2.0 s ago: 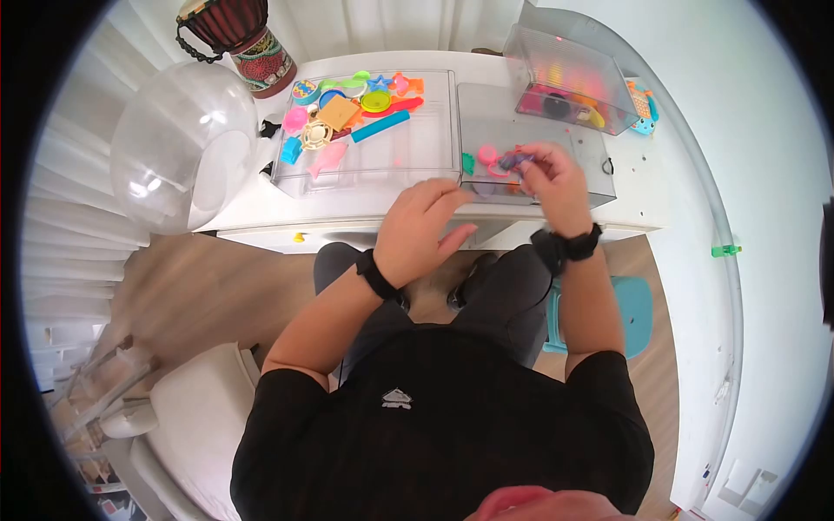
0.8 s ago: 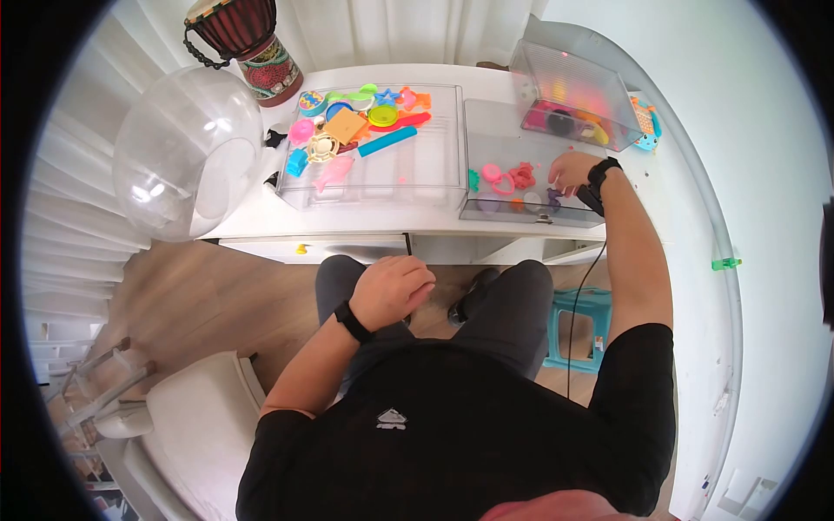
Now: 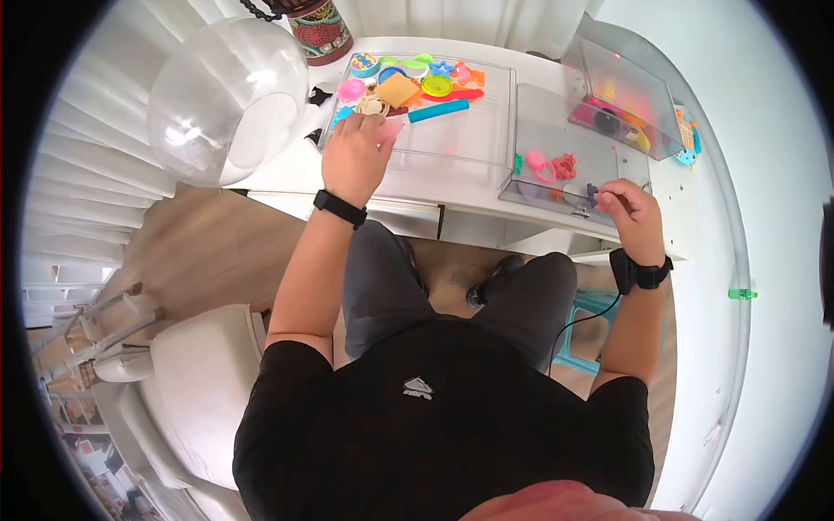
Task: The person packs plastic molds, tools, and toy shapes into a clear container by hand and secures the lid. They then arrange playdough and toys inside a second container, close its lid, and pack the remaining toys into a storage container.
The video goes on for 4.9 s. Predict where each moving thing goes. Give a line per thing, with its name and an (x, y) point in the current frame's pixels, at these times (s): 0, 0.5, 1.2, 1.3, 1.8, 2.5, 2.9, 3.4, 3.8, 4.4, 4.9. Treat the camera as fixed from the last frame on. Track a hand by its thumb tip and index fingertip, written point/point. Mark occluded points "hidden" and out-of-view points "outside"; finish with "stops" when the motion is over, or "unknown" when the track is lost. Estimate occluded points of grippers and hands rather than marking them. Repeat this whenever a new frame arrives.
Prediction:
light pink fish-shaped toy: (390, 129) (393, 130) (502, 216) (504, 225) (610, 158) (589, 172) stops
long blue plastic stick: (438, 111) (438, 111) (438, 111) (438, 111) (438, 111) (438, 111) (438, 111) (438, 111) (445, 114) (522, 221) (622, 180)
left hand: (389, 137)/(381, 119) (389, 138)/(379, 121) (484, 219)/(488, 203) (488, 233)/(491, 215) (471, 261)/(472, 253) (463, 271)/(463, 261) (451, 240)/(454, 230) (428, 119)/(427, 107) (429, 124)/(425, 116) (493, 223)/(505, 206) (478, 255)/(485, 234)
right hand: (604, 195)/(601, 192) (566, 223)/(564, 216) (505, 229)/(507, 201) (502, 238)/(503, 210) (615, 162)/(617, 150) (594, 177)/(591, 168) (597, 160)/(598, 154) (587, 191)/(581, 190) (560, 231)/(556, 230) (533, 233)/(537, 204) (621, 187)/(628, 178)

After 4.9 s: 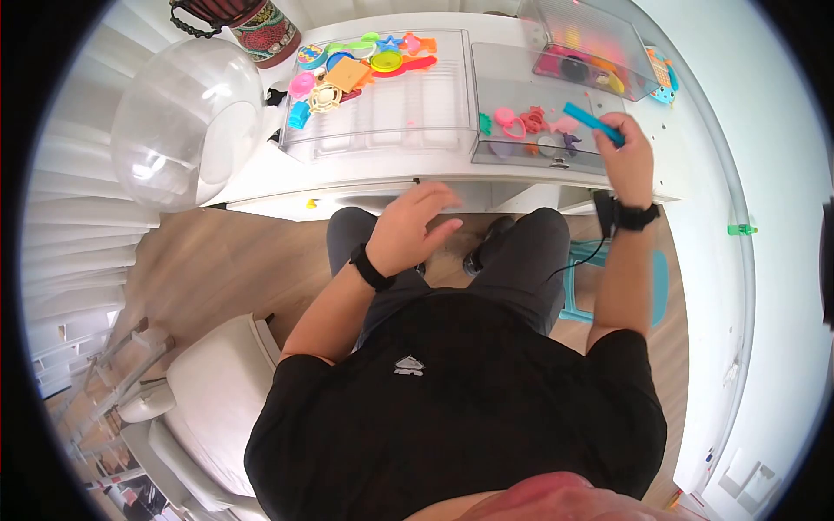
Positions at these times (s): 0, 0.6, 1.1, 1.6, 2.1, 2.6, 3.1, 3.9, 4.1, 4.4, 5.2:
long blue plastic stick: (594, 124) (591, 144) (590, 154) stops
small blue block mold: (300, 115) (300, 115) (300, 115) (300, 115) (300, 115) (299, 111) (285, 108) (480, 213) (544, 162) (598, 110) (584, 142)
left hand: (453, 224)/(457, 201) (442, 249)/(442, 237) (444, 251)/(443, 240) (442, 250)/(441, 238) (370, 153)/(367, 144) (304, 118)/(290, 99) (296, 115)/(280, 99) (462, 229)/(472, 194) (450, 224)/(456, 190) (439, 245)/(443, 229) (439, 249)/(442, 236)
right hand: (596, 132)/(602, 121) (602, 135)/(595, 130) (599, 146)/(595, 142) (596, 139)/(594, 142) (585, 109)/(580, 110) (545, 179)/(541, 178) (525, 206)/(521, 203) (489, 231)/(486, 198) (541, 178)/(546, 153) (600, 108)/(600, 93) (595, 137)/(589, 123)

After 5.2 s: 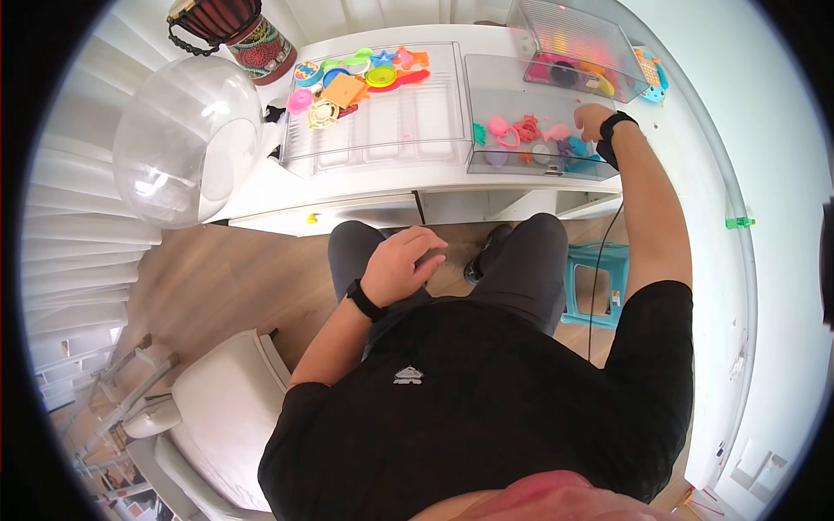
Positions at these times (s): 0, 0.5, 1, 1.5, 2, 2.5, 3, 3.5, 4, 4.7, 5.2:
cream round mold: (323, 113) (323, 113) (322, 112) (308, 128) (464, 189) (502, 92) (481, 107) stops
tan square toy piece: (343, 90) (343, 90) (343, 90) (343, 90) (343, 90) (343, 90) (343, 90) (343, 90) (346, 89) (429, 124) (506, 125)
left hand: (439, 258)/(441, 245) (350, 171)/(345, 160) (343, 118)/(309, 102) (329, 137)/(300, 116) (459, 216)/(460, 168) (455, 241)/(459, 221) (438, 249)/(438, 233) (370, 157)/(364, 141) (354, 106)/(330, 81) (414, 148)/(406, 102) (457, 212)/(461, 169)
right hand: (588, 140)/(581, 127) (578, 133)/(577, 133) (538, 192)/(537, 192) (522, 204)/(520, 202) (475, 194)/(470, 178) (509, 81)/(505, 83) (489, 98)/(492, 96) (516, 93)/(516, 94) (519, 162)/(512, 159) (488, 191)/(482, 179) (512, 130)/(502, 120)

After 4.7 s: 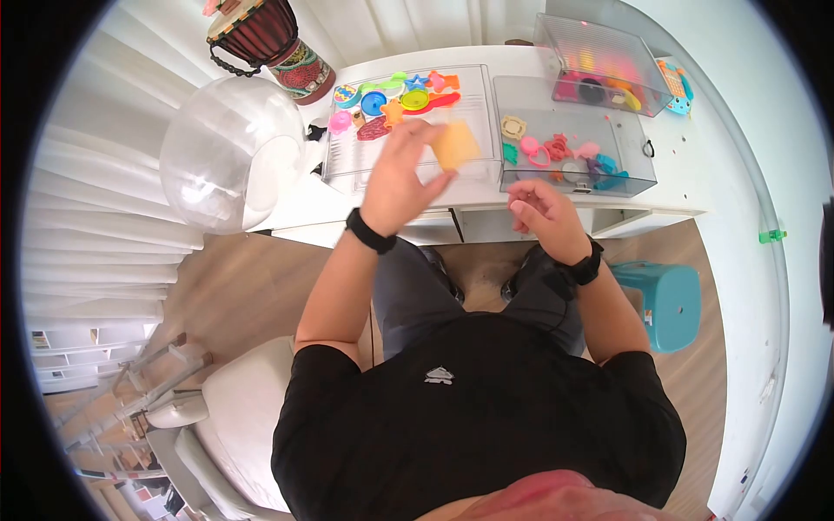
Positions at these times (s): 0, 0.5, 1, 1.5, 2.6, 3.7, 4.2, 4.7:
tan square toy piece: (455, 145) (526, 144) (546, 115) (538, 124) stops
lime green round mold: (414, 99) (414, 99) (414, 99) (414, 99) (417, 97) (528, 174) (572, 114) (562, 130)
left hand: (444, 167)/(435, 125) (485, 226)/(486, 186) (488, 261)/(491, 242) (482, 260)/(484, 242) (424, 109)/(407, 93) (505, 223)/(508, 183) (499, 266)/(502, 250) (493, 270)/(494, 256)
right hand: (514, 207)/(509, 196) (536, 148)/(526, 139) (555, 108)/(554, 110) (552, 114)/(554, 113) (523, 222)/(518, 217) (536, 174)/(528, 167) (575, 111)/(574, 107) (573, 120)/(574, 119)

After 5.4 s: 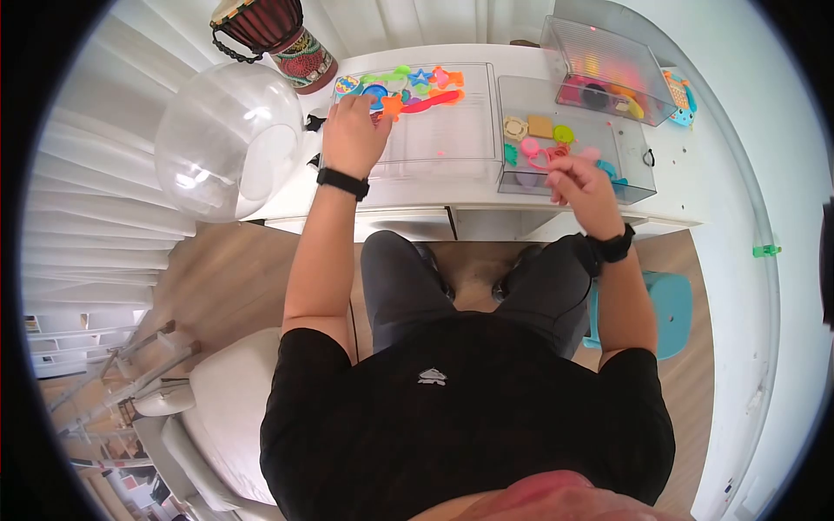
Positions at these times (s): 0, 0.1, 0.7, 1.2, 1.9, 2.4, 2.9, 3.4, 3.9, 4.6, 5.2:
orange star mold: (392, 106) (392, 106) (393, 106) (394, 98) (531, 215) (590, 121) (586, 134) stops
dark red oval toy piece: (373, 126) (373, 126) (373, 126) (373, 126) (373, 126) (373, 126) (373, 126) (373, 126) (376, 126) (373, 130) (488, 221)
left hand: (389, 117)/(373, 101) (390, 113)/(373, 103) (394, 115)/(376, 113) (390, 108)/(378, 107) (509, 242)/(516, 228) (488, 271)/(490, 266) (472, 254)/(472, 248) (388, 148)/(379, 128) (370, 136)/(362, 118) (374, 144)/(365, 125) (478, 230)/(481, 214)
right hand: (554, 175)/(547, 169) (545, 196)/(540, 188) (523, 239)/(518, 231) (521, 249)/(518, 241) (542, 206)/(537, 197) (591, 115)/(588, 113) (591, 122)/(588, 125) (597, 135)/(593, 133) (551, 226)/(547, 221) (529, 243)/(527, 237) (513, 253)/(509, 241)

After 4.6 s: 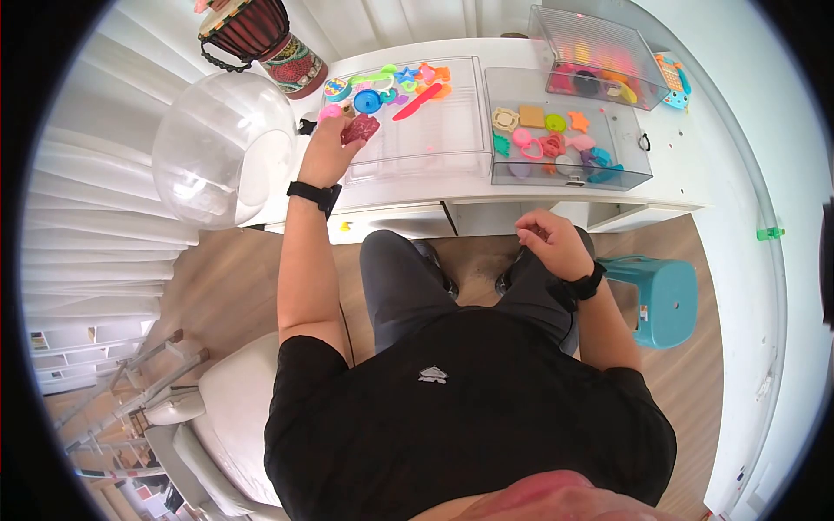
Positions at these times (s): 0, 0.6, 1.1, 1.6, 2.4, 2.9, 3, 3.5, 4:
dark red oval toy piece: (360, 129) (475, 211) (500, 223) (603, 120) (600, 138) stops
left hand: (363, 143)/(353, 125) (467, 221)/(469, 205) (487, 247)/(488, 227) (476, 268)/(476, 253) (442, 234)/(443, 224) (352, 130)/(342, 111) (341, 123)/(330, 103) (338, 126)/(331, 113) (319, 114)/(314, 113)
right hand: (522, 233)/(521, 227) (505, 243)/(500, 231) (516, 227)/(513, 216) (604, 109)/(604, 105) (611, 111)/(611, 105) (570, 196)/(566, 192) (559, 210)/(556, 205) (541, 225)/(540, 218) (538, 230)/(537, 221)

